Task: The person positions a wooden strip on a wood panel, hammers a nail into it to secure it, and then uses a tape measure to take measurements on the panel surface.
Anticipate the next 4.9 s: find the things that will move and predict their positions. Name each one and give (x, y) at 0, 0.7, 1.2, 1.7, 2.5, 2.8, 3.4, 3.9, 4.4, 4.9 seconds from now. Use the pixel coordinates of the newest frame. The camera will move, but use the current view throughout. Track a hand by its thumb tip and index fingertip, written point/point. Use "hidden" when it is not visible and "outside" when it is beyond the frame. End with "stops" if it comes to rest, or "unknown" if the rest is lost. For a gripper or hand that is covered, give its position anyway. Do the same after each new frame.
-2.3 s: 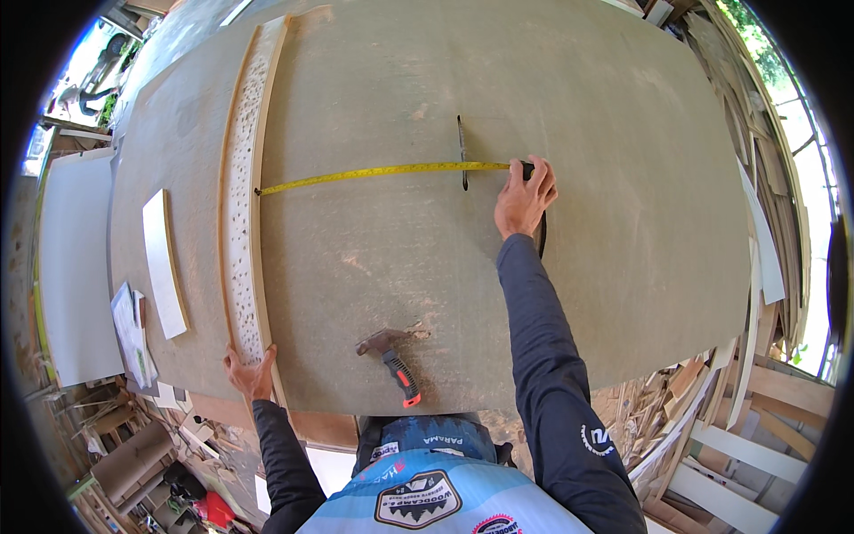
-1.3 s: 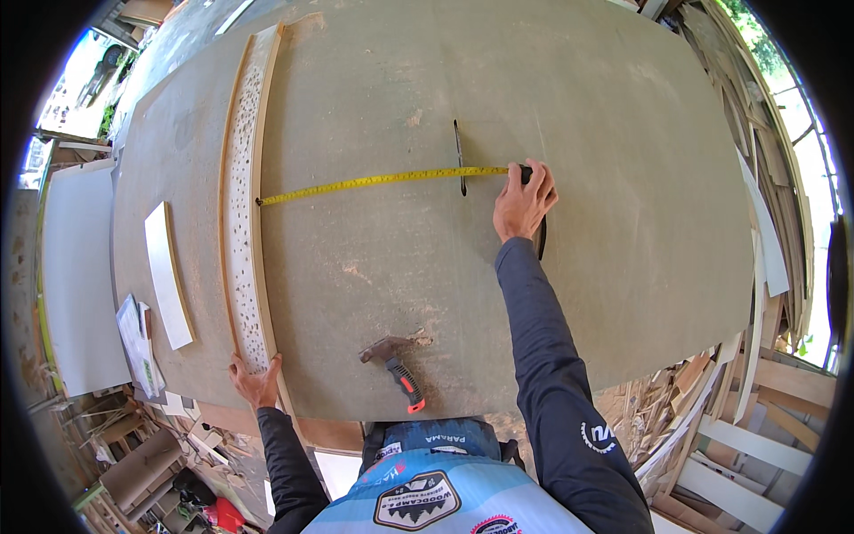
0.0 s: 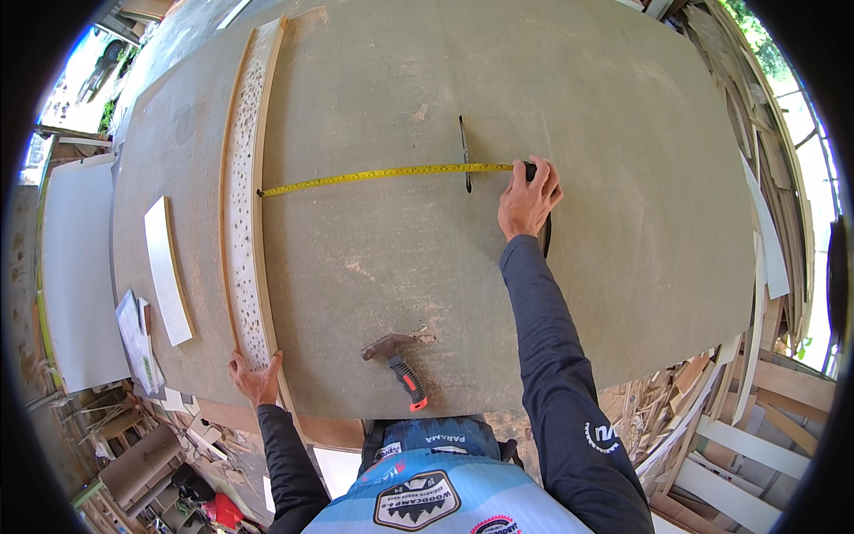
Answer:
black tape measure with yellow blade: (531, 172) (529, 172) (530, 173) (529, 173) (529, 172) (530, 172) (538, 229) (344, 421) (205, 383) (204, 349)
claw hammer with red and black handle: (400, 366) (400, 366) (400, 366) (400, 366) (400, 366) (400, 366) (400, 366) (400, 366) (400, 366) (428, 344)
long white wooden strip with holes: (242, 207) (241, 207) (241, 205) (240, 204) (240, 204) (242, 204) (243, 226) (228, 256) (240, 282) (240, 282)
left hand: (276, 356)/(232, 351) (275, 355)/(232, 350) (274, 356)/(231, 351) (273, 355)/(229, 347) (273, 355)/(228, 347) (276, 355)/(230, 347) (287, 346)/(241, 341) (281, 351)/(249, 341) (222, 362)/(214, 357) (225, 331)/(206, 324)
right hand: (517, 177)/(517, 165) (514, 180)/(516, 165) (514, 181)/(515, 165) (513, 182)/(515, 165) (514, 181)/(514, 166) (515, 181)/(514, 166) (529, 221)/(532, 214) (353, 385)/(362, 372) (325, 388)/(329, 371) (427, 350)/(447, 341)

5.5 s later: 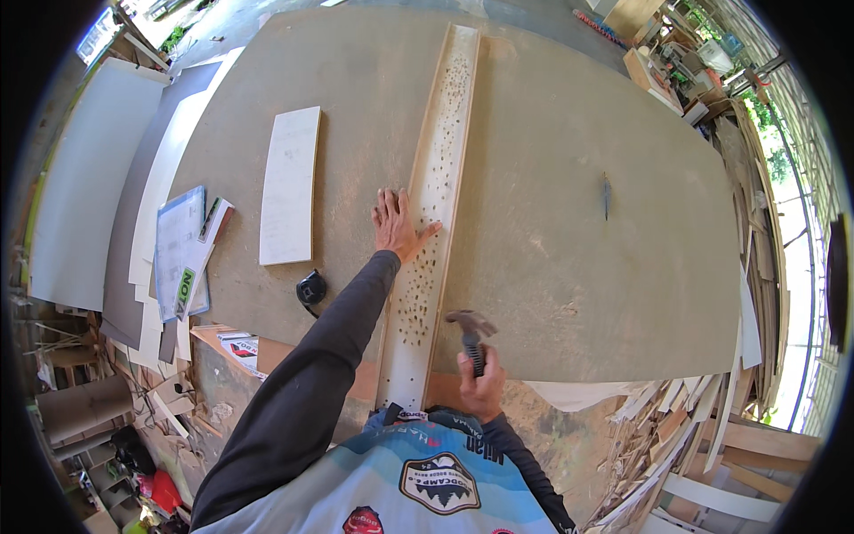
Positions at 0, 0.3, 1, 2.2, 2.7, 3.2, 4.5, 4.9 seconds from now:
claw hammer with red and black handle: (472, 344) (432, 332) (417, 337) (459, 201) (476, 178) (481, 125) (464, 79) (362, 168)
long white wooden strip with holes: (434, 207) (435, 203) (433, 201) (439, 193) (435, 191) hidden (436, 180) (439, 183)
right hand: (461, 354)/(480, 343) (426, 355)/(438, 338) (418, 356)/(430, 345) (457, 217)/(473, 215) (464, 192)/(475, 199) (475, 129)/(478, 146) (463, 82)/(474, 91) (357, 188)/(370, 171)

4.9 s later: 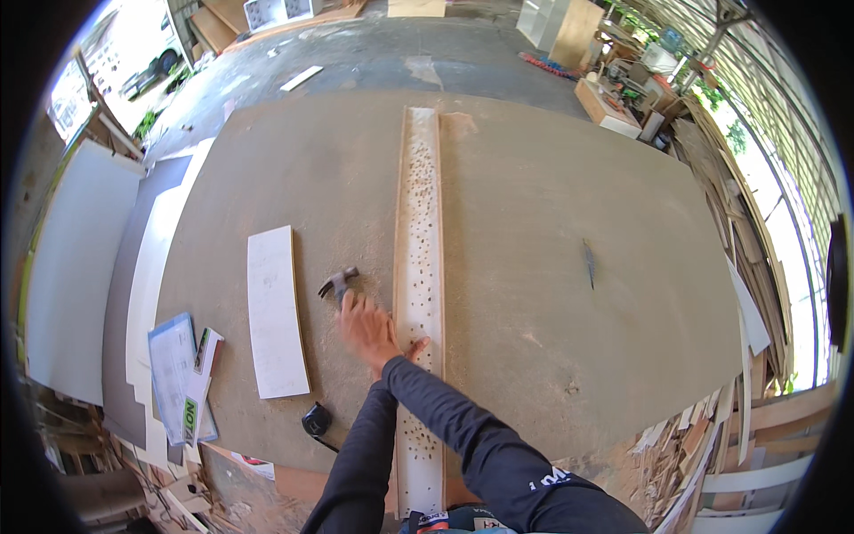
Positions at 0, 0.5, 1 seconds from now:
claw hammer with red and black handle: (342, 291) (336, 312) (336, 312)
long white wooden strip with holes: (420, 291) (414, 293) (395, 311)
left hand: (427, 341)/(392, 317) (414, 327)/(380, 305) (369, 360)/(368, 358)
right hand: (340, 312)/(350, 292) (539, 450)/(539, 448) (525, 525)/(523, 526)

